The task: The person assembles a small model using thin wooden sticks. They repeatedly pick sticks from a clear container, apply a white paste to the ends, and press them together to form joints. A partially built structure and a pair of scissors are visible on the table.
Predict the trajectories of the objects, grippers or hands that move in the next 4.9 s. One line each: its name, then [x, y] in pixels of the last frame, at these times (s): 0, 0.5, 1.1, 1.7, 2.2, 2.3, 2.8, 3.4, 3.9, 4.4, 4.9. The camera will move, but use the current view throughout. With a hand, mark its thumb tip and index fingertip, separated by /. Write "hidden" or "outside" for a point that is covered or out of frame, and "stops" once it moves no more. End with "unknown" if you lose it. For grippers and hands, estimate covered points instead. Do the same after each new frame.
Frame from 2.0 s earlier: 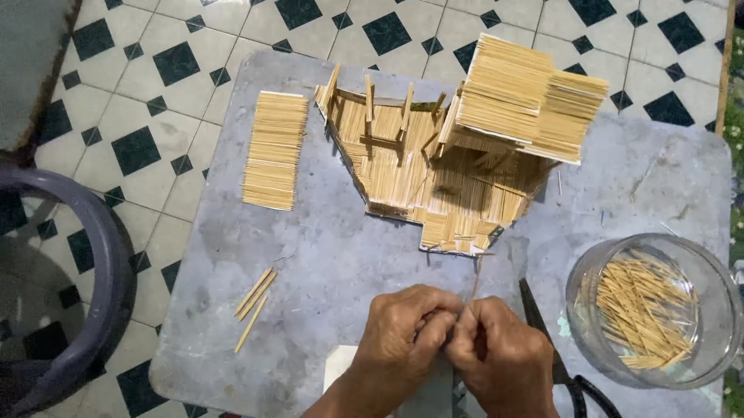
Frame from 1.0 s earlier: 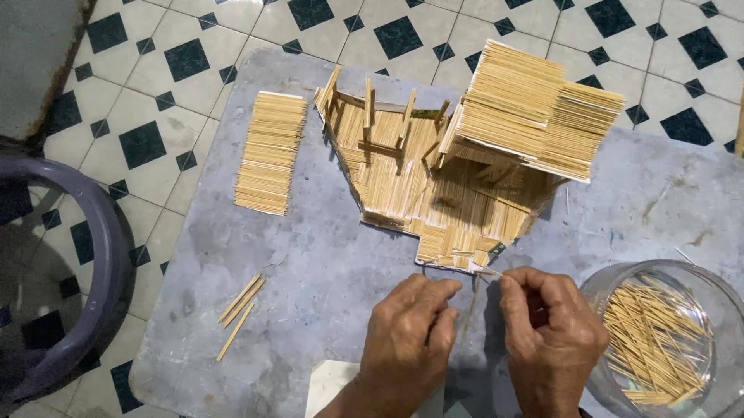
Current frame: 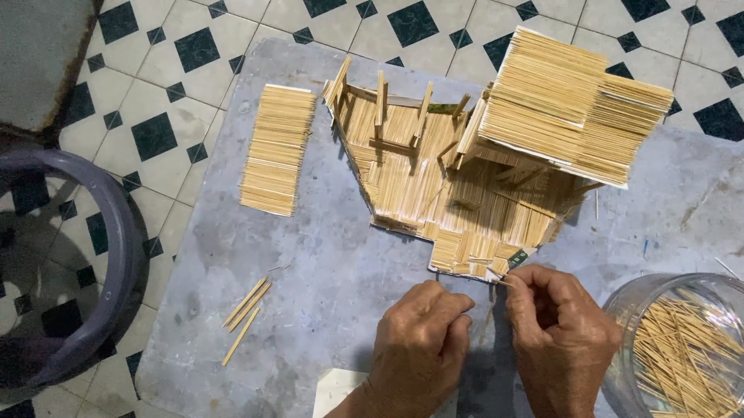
short wooden stick piece: [500, 280] [498, 277] [498, 278] [502, 281] [502, 280] [502, 278] [500, 279] [502, 281] [486, 313] [467, 349] [456, 331]
left hand: [459, 312]/[469, 308] [457, 310]/[469, 305] [459, 310]/[471, 306] [461, 311]/[471, 301] [463, 311]/[473, 303] [464, 312]/[472, 304] [462, 314]/[472, 304] [460, 315]/[470, 305] [486, 340]/[485, 319] [465, 352]/[466, 342] [437, 337]/[442, 342]
right hand: [519, 280]/[519, 280] [521, 284]/[518, 285] [518, 285]/[515, 289] [524, 283]/[522, 288] [520, 285]/[518, 292] [523, 282]/[521, 287] [525, 285]/[518, 288] [525, 286]/[523, 291] [523, 337]/[513, 340] [480, 343]/[477, 353] [494, 297]/[500, 301]

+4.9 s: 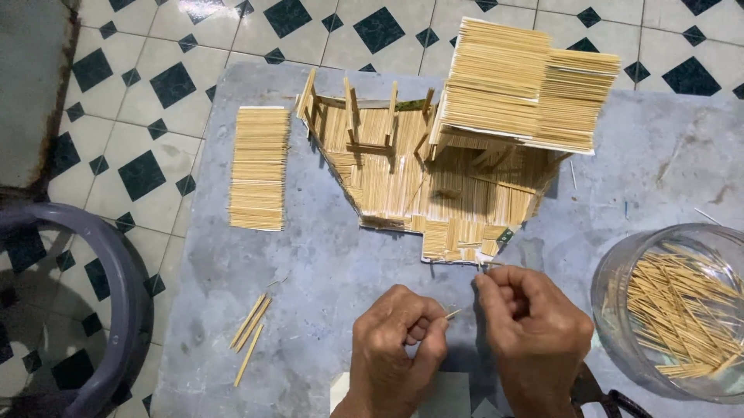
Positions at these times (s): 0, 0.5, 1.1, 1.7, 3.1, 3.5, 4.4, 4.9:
short wooden stick piece: [452, 313] [447, 309] [446, 311] [447, 311] [456, 334] [494, 289] [476, 274] [467, 286]
right hand: [486, 276]/[492, 279] [483, 269]/[487, 276] [477, 269]/[488, 274] [482, 270]/[479, 284] [465, 335]/[464, 342] [520, 285]/[513, 294] [498, 277]/[493, 287] [514, 284]/[506, 292]

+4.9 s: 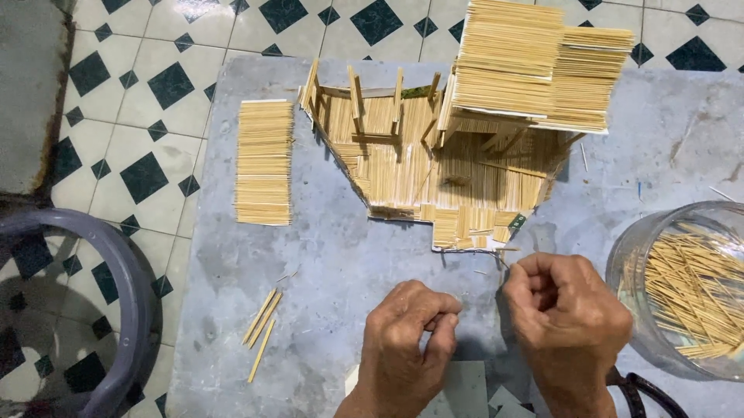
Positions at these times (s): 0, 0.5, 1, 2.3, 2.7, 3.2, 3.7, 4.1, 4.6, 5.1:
short wooden stick piece: [502, 261] [481, 281] [476, 268] [461, 302] stops
left hand: [447, 314]/[456, 311] [447, 313]/[456, 309] [439, 315]/[448, 309] [469, 393]/[475, 378] outside outside outside outside outside outside
right hand: [528, 269]/[521, 277] [501, 284]/[499, 292] [498, 272]/[495, 280] [507, 380]/[505, 388] outside outside outside outside outside outside

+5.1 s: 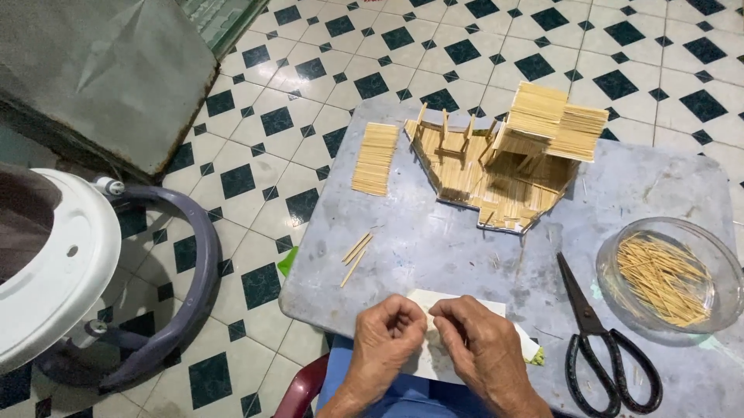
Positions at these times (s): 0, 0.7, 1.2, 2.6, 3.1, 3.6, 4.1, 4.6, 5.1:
thin wooden toothpick: hidden hidden hidden hidden hidden hidden [684, 292] [700, 291] hidden
left hand: [421, 324]/[420, 329] [353, 287]/[356, 289] [393, 287]/[397, 286] [417, 255]/[417, 256] [450, 280]/[448, 281] [443, 285]/[440, 287] [440, 288]/[438, 290] [442, 291]/[440, 293] [433, 292]/[431, 294]
right hand: [439, 320]/[436, 314] [539, 286]/[535, 282] [587, 325]/[585, 317] [715, 286]/[716, 280] [643, 286]/[652, 286] [679, 283]/[674, 287] [693, 280]/[684, 277] [710, 271]/[710, 276] [665, 281]/[668, 259]

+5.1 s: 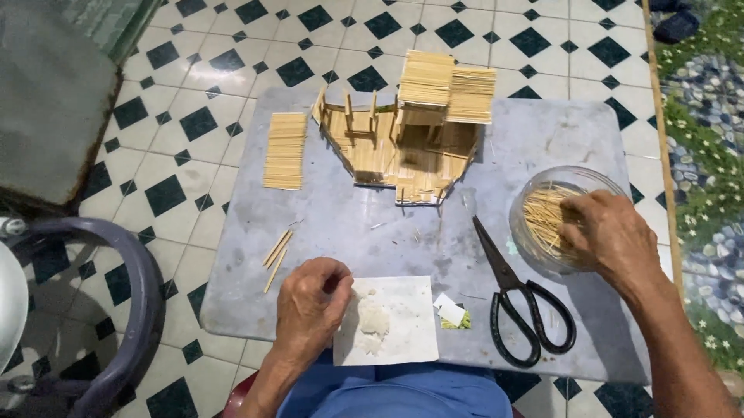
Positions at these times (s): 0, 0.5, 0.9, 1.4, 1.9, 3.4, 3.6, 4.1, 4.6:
left hand: [344, 281]/[343, 283] [338, 277]/[337, 279] [336, 286]/[336, 287] [329, 284]/[329, 289] [331, 281]/[332, 286] [345, 295]/[347, 295] [350, 298]/[351, 296] [341, 296]/[342, 298] [314, 277]/[312, 276]
right hand: [562, 227]/[564, 206] [573, 232]/[578, 230] [558, 232]/[569, 233] [580, 221]/[584, 207] [559, 219]/[553, 218] unknown

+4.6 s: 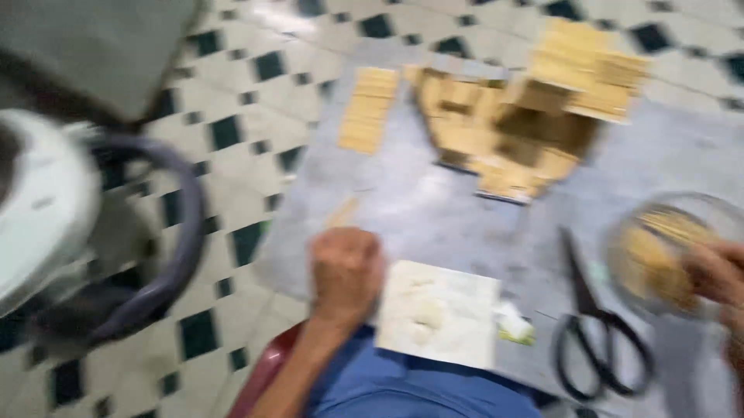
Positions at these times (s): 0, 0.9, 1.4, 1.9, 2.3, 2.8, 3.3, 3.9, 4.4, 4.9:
thin wooden toothpick: hidden [701, 269] [730, 259] [712, 281] [694, 301] [684, 291] [720, 282] [656, 236] [632, 237] [640, 238]
thin wooden toothpick: hidden hidden hidden hidden outside outside [720, 297] hidden hidden hidden
left hand: [374, 257]/[373, 256] [382, 238]/[383, 237] [401, 233]/[402, 222] [714, 320]/[710, 316] [699, 313]/[689, 319] [695, 296]/[688, 298] [727, 287]/[716, 292] [656, 252]/[652, 254] [632, 253]/[629, 256] [641, 253]/[639, 254]
right hand: [690, 256]/[686, 258] [723, 252]/[726, 251] outside [706, 299]/[709, 301] outside outside [734, 284]/[729, 286] [741, 288]/outside [670, 228]/[673, 214] [707, 231]/[709, 231]

